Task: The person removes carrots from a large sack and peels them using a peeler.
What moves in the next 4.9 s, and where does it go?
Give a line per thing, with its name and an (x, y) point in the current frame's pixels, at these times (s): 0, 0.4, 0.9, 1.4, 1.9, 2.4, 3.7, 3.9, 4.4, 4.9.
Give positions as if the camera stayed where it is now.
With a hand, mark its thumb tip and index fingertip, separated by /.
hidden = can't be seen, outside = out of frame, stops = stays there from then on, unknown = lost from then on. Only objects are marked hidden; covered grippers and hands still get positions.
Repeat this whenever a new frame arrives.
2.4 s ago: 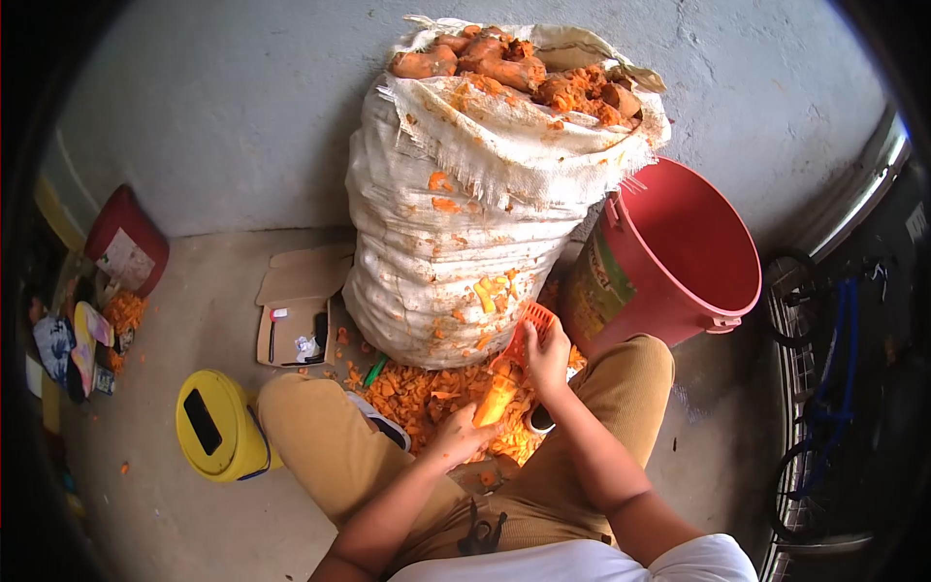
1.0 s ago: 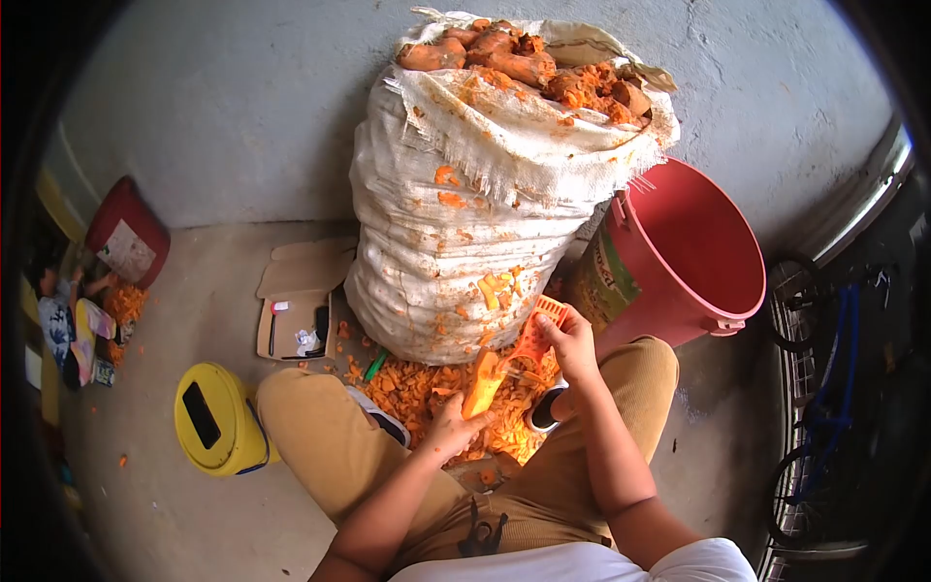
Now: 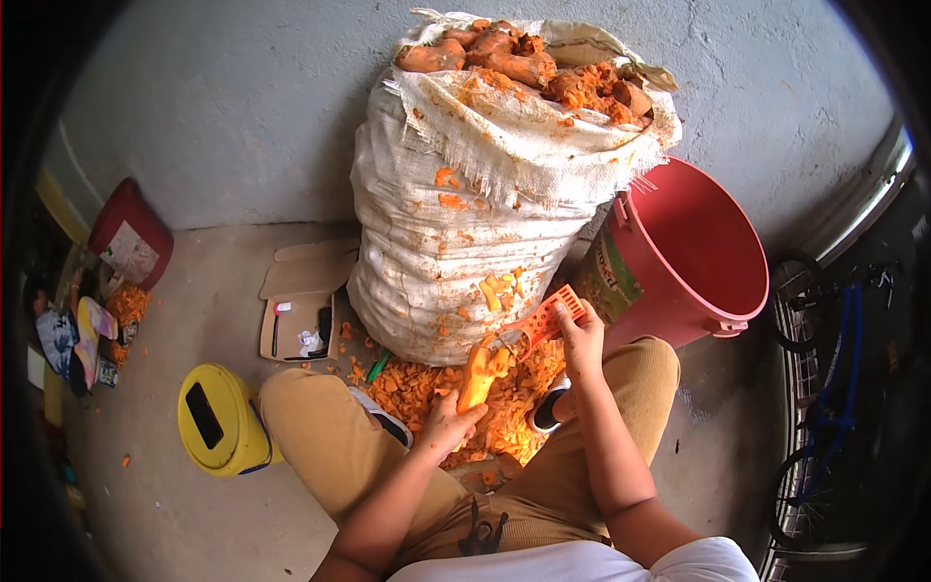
large peeled carrot: (477, 380) (463, 380) (452, 376) (449, 373) (475, 384) (484, 397) (480, 387) (480, 390) (500, 409) (488, 396)
orange plastic peeler: (541, 322) (541, 317) (520, 331) (514, 336) (525, 337) (506, 349) (505, 347) (502, 347) (598, 299) (544, 319)
left hand: (486, 407)/(479, 397) (475, 397)/(468, 396) (469, 392)/(461, 392) (469, 393)/(457, 388) (490, 408)/(478, 405) (502, 415)/(492, 410) (493, 408)/(485, 407) (495, 411)/(484, 409) (501, 441)/(492, 430) (494, 423)/(487, 413)
right hand: (558, 303)/(557, 305) (552, 304)/(553, 309) (527, 322)/(532, 321) (527, 319)/(526, 320) (533, 315)/(535, 315) (514, 327)/(527, 315) (512, 321)/(511, 325) (508, 328)/(517, 333) (614, 284)/(614, 288) (558, 302)/(562, 303)

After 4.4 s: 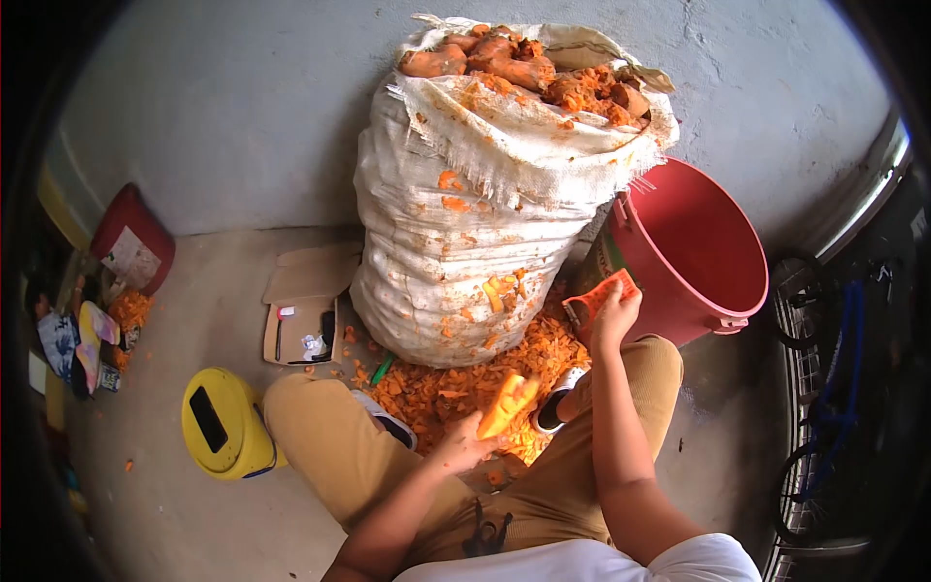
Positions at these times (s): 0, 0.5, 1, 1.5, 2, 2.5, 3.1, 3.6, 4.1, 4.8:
large peeled carrot: (505, 407) (493, 395) (485, 402) (483, 388) (494, 395) (490, 392) (488, 386) stops
orange plastic peeler: (599, 298) (547, 318) (503, 352) (545, 317) (579, 304) (526, 331) (545, 321) (524, 334) (579, 299) (580, 302)
left hand: (507, 439)/(497, 428) (499, 421)/(492, 413) (500, 418)/(491, 410) (491, 414)/(484, 410) (496, 425)/(489, 414) (497, 421)/(489, 413) (497, 414)/(490, 409) (496, 411)/(486, 406) (494, 418)/(486, 405) (492, 411)/(480, 390)
right hand: (615, 283)/(615, 287) (560, 302)/(564, 302) (506, 334)/(517, 336) (551, 301)/(556, 301) (589, 290)/(595, 294) (535, 311)/(538, 311) (555, 304)/(552, 307) (532, 316)/(533, 316) (597, 286)/(597, 290) (593, 291)/(599, 292)

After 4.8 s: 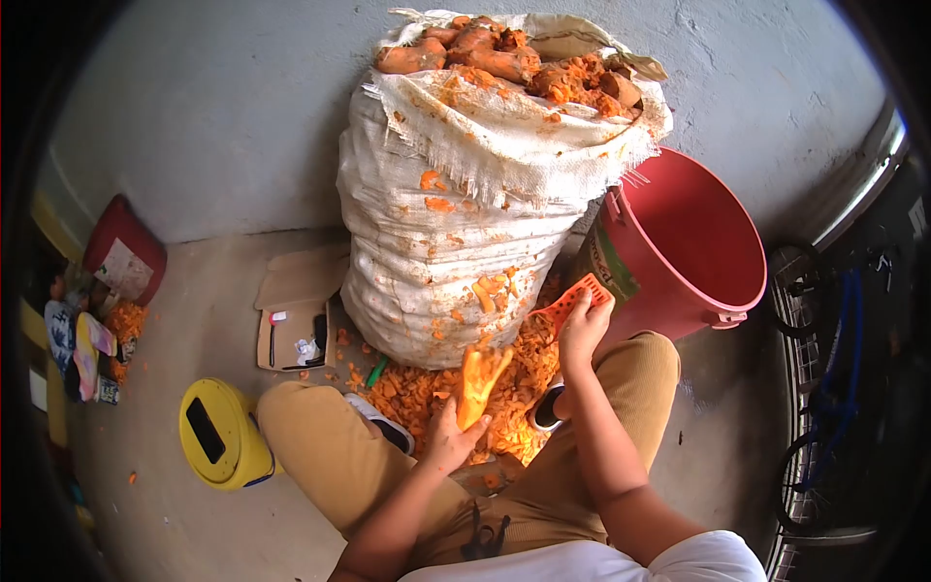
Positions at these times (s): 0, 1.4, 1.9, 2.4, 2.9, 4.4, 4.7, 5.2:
orange plastic peeler: (573, 303) (524, 329) (577, 301) (549, 315) (508, 347) (559, 332) (554, 335) (548, 338)
left hand: (484, 417)/(472, 395) (488, 431)/(485, 421) (492, 436)/(487, 425) (490, 430)/(483, 420) (487, 430)/(483, 418) (481, 416)/(478, 403) stops
right hand: (586, 291)/(592, 291) (538, 314)/(542, 307) (591, 288)/(595, 287) (565, 300)/(569, 297) (521, 329)/(526, 325) (553, 307)/(547, 307) (545, 312)/(539, 313) (541, 315)/(535, 318)

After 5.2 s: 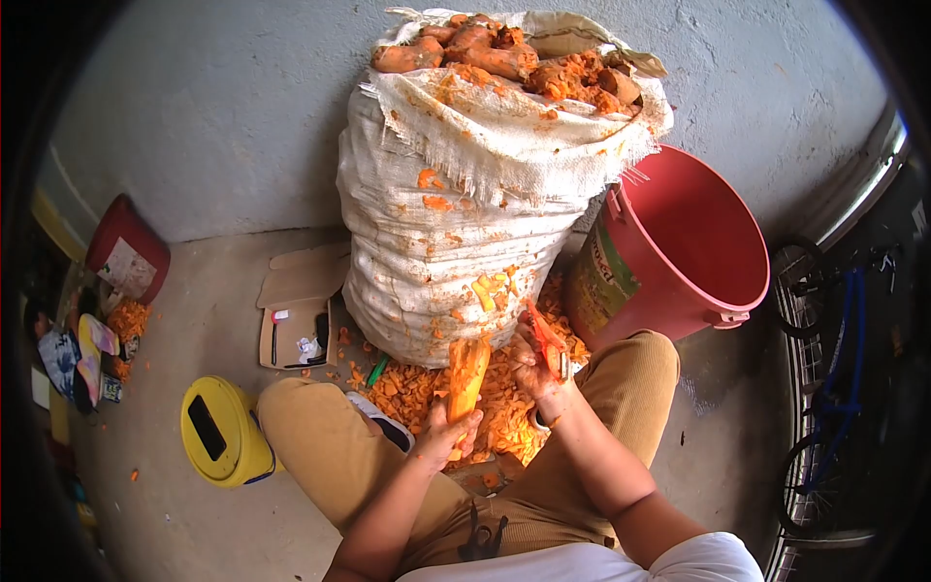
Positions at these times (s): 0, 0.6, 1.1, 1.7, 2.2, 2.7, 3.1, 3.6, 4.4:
large peeled carrot: (465, 383) (446, 368) (444, 368) (446, 368) (467, 377) (478, 381) (470, 384) (473, 391) (490, 400)
orange plastic peeler: (545, 338) (495, 374) (498, 371) (491, 376) (516, 325) (532, 313) (536, 325) (510, 337) (572, 288)
left hand: (478, 415)/(478, 400) (476, 394)/(464, 384) (470, 393)/(458, 385) (478, 397)/(465, 385) (483, 408)/(477, 398) (490, 419)/(487, 406) (488, 413)/(479, 398) (490, 415)/(483, 405) (496, 433)/(491, 417)
right hand: (539, 314)/(533, 317) (487, 350)/(472, 354) (489, 349)/(476, 352) (487, 346)/(472, 352) (517, 316)/(512, 317) (537, 305)/(535, 305) (538, 321)/(536, 318) (510, 334)/(514, 328) (570, 282)/(572, 288)

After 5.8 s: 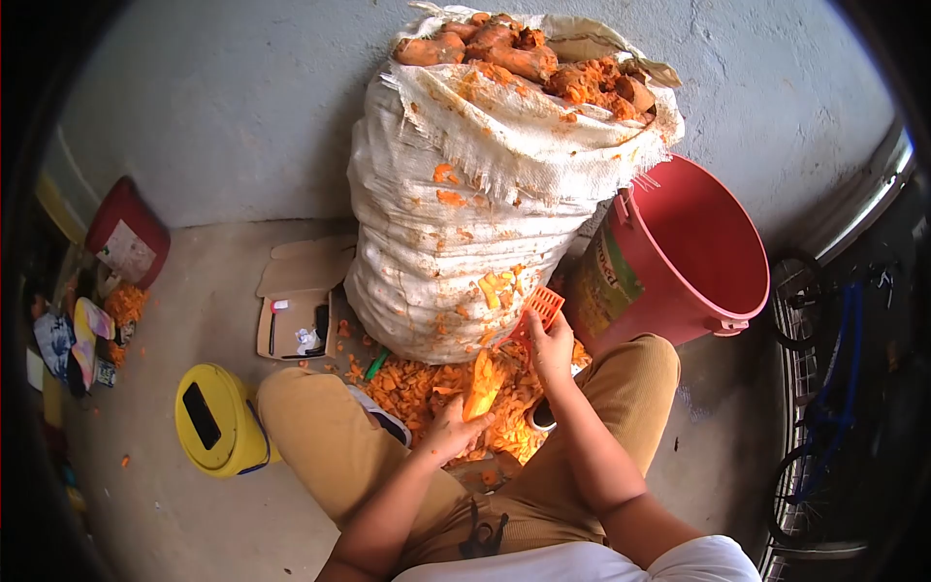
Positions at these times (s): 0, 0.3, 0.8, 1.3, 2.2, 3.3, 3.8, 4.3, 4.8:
large peeled carrot: (483, 387) (490, 397) (491, 400) (499, 404) (490, 379) (445, 379) (411, 379) (404, 368) (361, 370)
orange plastic peeler: (532, 319) (512, 330) (501, 336) (499, 337) (534, 312) (509, 325) (433, 381) (390, 366) (379, 370)
left hand: (493, 415)/(485, 410) (501, 417)/(495, 410) (505, 417)/(498, 410) (513, 422)/(499, 414) (497, 404)/(493, 397) (456, 408)/(452, 399) (425, 404)/(413, 388) (414, 390)/(407, 377) (375, 374)/(367, 371)
right hand: (530, 310)/(531, 309) (510, 323)/(513, 321) (497, 328)/(496, 328) (495, 328)/(495, 328) (534, 302)/(532, 302) (506, 315)/(505, 319) (417, 374)/(420, 382) (417, 382)/(412, 392) (387, 384)/(390, 381)

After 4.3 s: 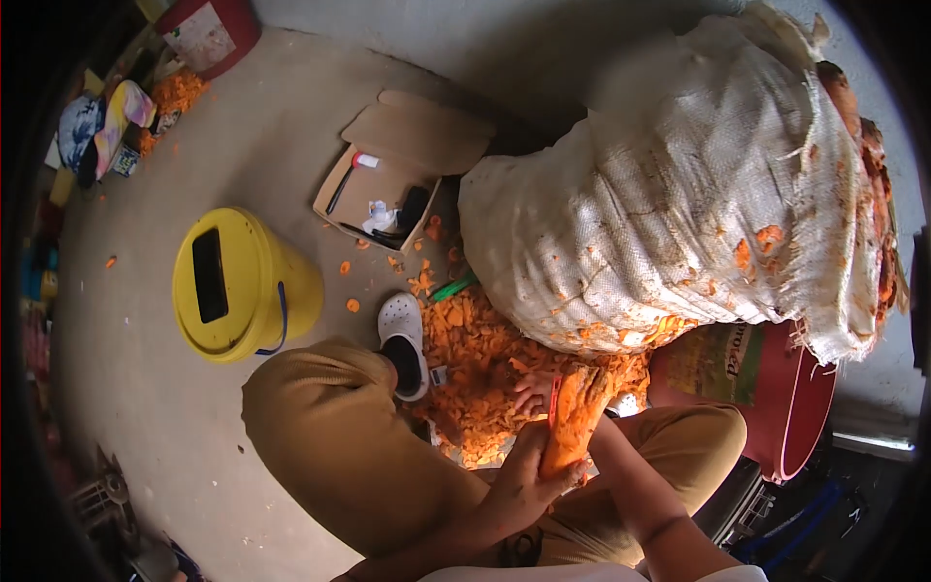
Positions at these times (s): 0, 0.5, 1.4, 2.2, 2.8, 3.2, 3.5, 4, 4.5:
large peeled carrot: (575, 419) (504, 380) (487, 374) (611, 470) (699, 434) (676, 408) (671, 377) (686, 334) (674, 327)
orange plastic peeler: (554, 403) (539, 403) (522, 391) (606, 510) (694, 461) (672, 436) (682, 391) (693, 309) (678, 296)
green knife: (452, 288) (452, 288) (476, 296) (618, 427) (676, 427) (708, 395) (731, 393) (724, 404) (684, 369)
left hand: (582, 464)/(569, 429) (535, 411)/(511, 383) (517, 394)/(503, 390) (608, 513)/(606, 474) (699, 463)/(690, 437) (674, 438)/(667, 414) (668, 413)/(661, 388) (672, 373)/(670, 337) (644, 353)/(660, 322)
right hand: (534, 388)/(518, 390) (466, 332)/(467, 326) (471, 328)/(471, 311) (617, 430)/(617, 408) (675, 457)/(676, 421) (707, 423)/(704, 401) (728, 409)/(729, 394) (727, 426)/(737, 399) (687, 388)/(681, 391)

